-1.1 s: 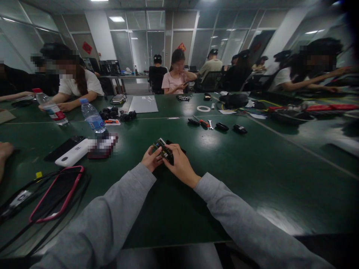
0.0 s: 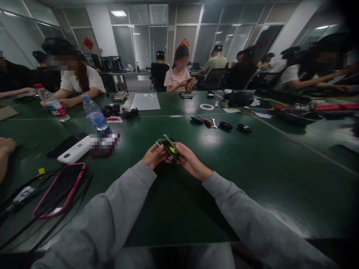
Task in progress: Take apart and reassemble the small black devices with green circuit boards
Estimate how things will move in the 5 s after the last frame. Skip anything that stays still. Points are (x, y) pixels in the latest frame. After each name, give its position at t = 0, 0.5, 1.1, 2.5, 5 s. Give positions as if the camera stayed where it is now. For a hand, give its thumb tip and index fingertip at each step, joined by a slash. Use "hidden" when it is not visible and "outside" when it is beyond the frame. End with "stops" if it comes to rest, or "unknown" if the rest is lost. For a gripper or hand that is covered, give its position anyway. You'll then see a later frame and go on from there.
green circuit board with small display: (169, 147) (171, 147) (179, 141) (175, 142) hidden
left hand: (163, 145)/(165, 141) (167, 149)/(166, 144) (154, 138)/(160, 139) (153, 138)/(160, 142) (156, 139)/(161, 143)
right hand: (176, 147)/(171, 144) (170, 158)/(169, 147) (177, 146)/(180, 131) (174, 149)/(174, 134) unknown

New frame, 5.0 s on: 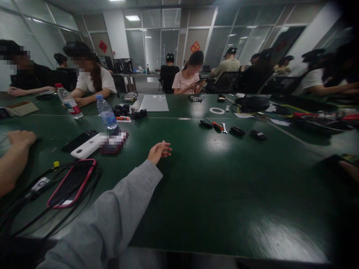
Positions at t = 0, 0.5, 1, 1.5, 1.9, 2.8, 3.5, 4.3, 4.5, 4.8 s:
green circuit board with small display: hidden hidden hidden (168, 153) (169, 157) (175, 149) (181, 156) (180, 158) (179, 158) (178, 156)
black plastic device casing: hidden hidden hidden (166, 160) (169, 165) (178, 155) (183, 155) stops
left hand: (164, 141)/(169, 145) (163, 142)/(169, 145) (165, 142)/(170, 145) (164, 143)/(167, 143) (166, 144)/(167, 143) (171, 148)/(167, 143) (176, 151)/(173, 143) (174, 150)/(173, 143) stops

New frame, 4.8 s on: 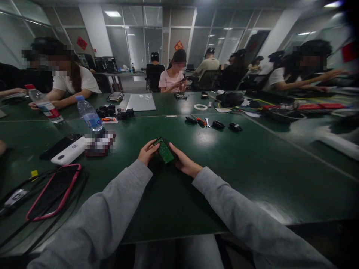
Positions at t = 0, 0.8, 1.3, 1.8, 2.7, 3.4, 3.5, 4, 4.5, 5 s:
green circuit board with small display: (164, 152) hidden hidden hidden (152, 151) stops
black plastic device casing: (167, 150) (163, 150) (161, 152) (159, 151) (167, 147) (166, 148) (167, 148) (166, 148) (169, 147) (170, 146)
left hand: (158, 145)/(157, 140) (157, 142)/(165, 144) (151, 141)/(164, 146) (147, 140)/(163, 144) (143, 139)/(157, 145) (143, 139)/(156, 147) (143, 139)/(157, 146) (144, 139)/(157, 150) (143, 139)/(158, 142) (150, 139)/(158, 142)
right hand: (169, 144)/(161, 147) (166, 150)/(165, 142) (159, 161)/(164, 146) (160, 158)/(162, 143) (172, 144)/(165, 144) (171, 145)/(164, 148) (171, 144)/(165, 148) (171, 145)/(163, 148) (173, 142)/(164, 145) (174, 142)/(165, 145)

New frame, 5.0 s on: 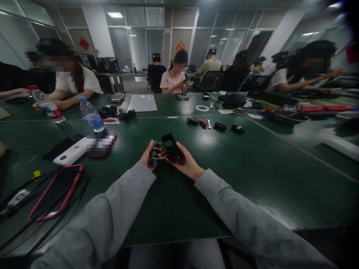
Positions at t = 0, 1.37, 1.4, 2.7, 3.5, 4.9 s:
green circuit board with small display: (155, 153) (154, 152) (155, 152) (156, 152) (157, 155) (170, 142)
black plastic device casing: (172, 148) (178, 142) (179, 142) (170, 153) (171, 157) hidden
left hand: (152, 141)/(161, 144) (158, 146)/(161, 144) (158, 146)/(161, 144) (152, 141)/(159, 140) (152, 142)/(164, 141) (156, 137)/(163, 134)
right hand: (177, 144)/(167, 147) (181, 140)/(175, 142) (181, 140)/(177, 141) (173, 147)/(170, 150) (174, 147)/(171, 148) (173, 152)/(173, 138)

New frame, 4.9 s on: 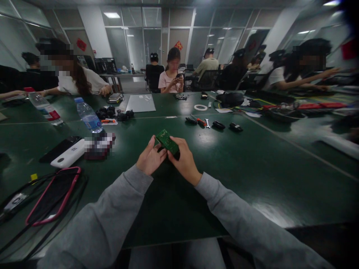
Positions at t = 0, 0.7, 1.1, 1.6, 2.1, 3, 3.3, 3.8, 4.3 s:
green circuit board with small display: (167, 142) (174, 141) (168, 145) (174, 140) (171, 143) (171, 150) (172, 150) (171, 149) (172, 142)
left hand: (154, 137)/(161, 134) (155, 138)/(162, 133) (145, 135)/(150, 133) (159, 146)/(161, 139) (158, 149)/(165, 138) (156, 151)/(165, 144) (155, 151)/(164, 144) (154, 150)/(162, 143) (151, 148)/(156, 142)
right hand: (171, 152)/(170, 138) (171, 147)/(179, 133) (168, 151)/(170, 137) (174, 142)/(175, 135) (174, 142)/(170, 140) (174, 143)/(166, 148) (175, 143)/(166, 147) (174, 143)/(165, 146) (175, 142)/(171, 138)

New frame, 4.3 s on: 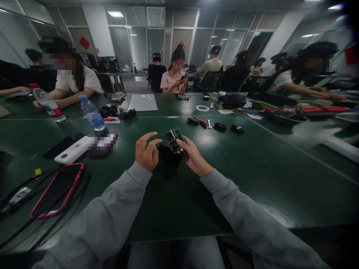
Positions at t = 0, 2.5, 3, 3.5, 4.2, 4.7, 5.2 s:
green circuit board with small display: (175, 140) hidden hidden hidden (163, 149) (164, 148) (165, 152)
black plastic device casing: (168, 155) hidden hidden hidden (161, 155) (164, 149) (168, 149)

